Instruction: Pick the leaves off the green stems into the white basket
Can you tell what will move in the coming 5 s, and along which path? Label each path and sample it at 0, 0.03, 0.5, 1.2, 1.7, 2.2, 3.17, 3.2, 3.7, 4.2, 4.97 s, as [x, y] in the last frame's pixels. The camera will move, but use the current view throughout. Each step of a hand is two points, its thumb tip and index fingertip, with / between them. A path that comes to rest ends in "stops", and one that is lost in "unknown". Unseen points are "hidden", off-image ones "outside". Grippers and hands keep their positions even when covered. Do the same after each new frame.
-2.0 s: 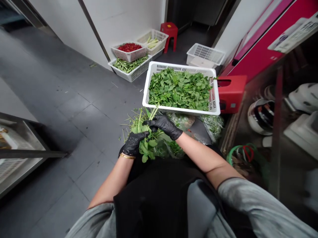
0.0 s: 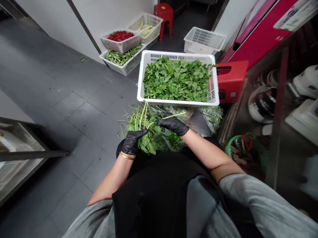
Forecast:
bunch of leafy green stems: [143, 132] [143, 132] [142, 135] [144, 135] [127, 126] [131, 126] [128, 124] [129, 124] [123, 128] [140, 129] [140, 123]
left hand: [149, 131]/[147, 127] [148, 131]/[147, 127] [149, 136]/[147, 130] [147, 130]/[146, 128] [131, 119]/[132, 119] unknown
right hand: [152, 122]/[152, 119] [153, 124]/[152, 120] [178, 112]/[179, 115] [150, 143]/[158, 140] [149, 116]/[151, 121] [135, 126]/[138, 129] [171, 85]/[171, 82] [164, 91]/[163, 90] [147, 111]/[150, 115] [146, 131]/[150, 130] [150, 113]/[153, 115]

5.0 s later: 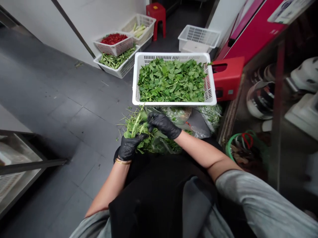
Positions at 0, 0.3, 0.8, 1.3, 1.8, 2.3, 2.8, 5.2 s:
bunch of leafy green stems: [135, 129] [127, 132] [130, 131] [126, 130] [122, 129] [132, 142] [126, 128] [123, 133]
left hand: [147, 135]/[142, 128] [131, 128]/[135, 130] [139, 133]/[138, 135] unknown
right hand: [145, 119]/[149, 120] [169, 61]/[167, 67] [134, 127]/[139, 129] [147, 98]/[150, 91] [140, 135]/[150, 134] [145, 151]/[149, 148] [139, 128]/[142, 132] [139, 140]/[143, 143]

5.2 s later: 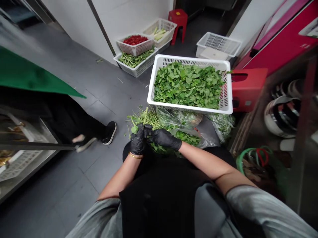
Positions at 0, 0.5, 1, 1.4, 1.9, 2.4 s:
bunch of leafy green stems: [137, 128] [134, 120] [148, 120] hidden hidden hidden
single green stem: hidden hidden hidden hidden [150, 135] [164, 92]
right hand: [150, 137]/[153, 140] [179, 80]/[182, 74] [147, 123]/[150, 124] [150, 121]/[151, 117] [146, 132]/[151, 136] [171, 87]/[171, 100]

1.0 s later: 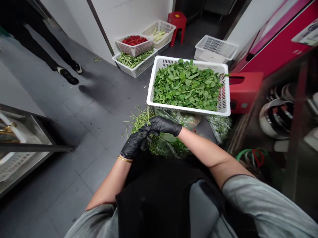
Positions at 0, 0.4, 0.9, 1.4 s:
single green stem: hidden hidden [150, 137] [165, 94]
left hand: [146, 131]/[151, 139] [151, 137]/[151, 141] unknown
right hand: [147, 125]/[150, 126] [150, 123]/[151, 119] [146, 134]/[150, 138] [172, 90]/[172, 102]

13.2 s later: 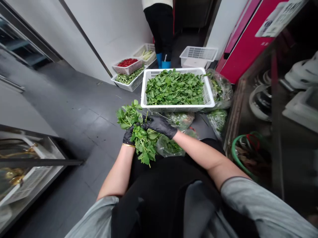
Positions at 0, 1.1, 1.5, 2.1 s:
large bunch of leafy green stems: [137, 130] [136, 129] [130, 130] [134, 135]
left hand: [138, 124]/[138, 122] [142, 122]/[139, 119] [128, 118]/[135, 115] [134, 127]/[134, 126]
right hand: [144, 126]/[142, 122] [150, 122]/[149, 126] [153, 106]/[155, 107] [151, 121]/[156, 125]

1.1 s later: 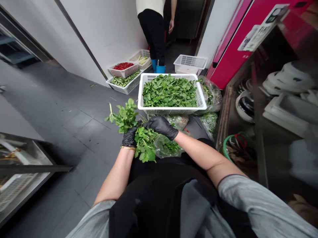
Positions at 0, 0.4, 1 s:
large bunch of leafy green stems: [135, 130] [128, 131] [134, 135]
left hand: [141, 123]/[137, 120] [127, 119]/[133, 116] [133, 128]/[133, 127]
right hand: [149, 123]/[148, 127] [152, 108]/[153, 109] [150, 121]/[154, 125]

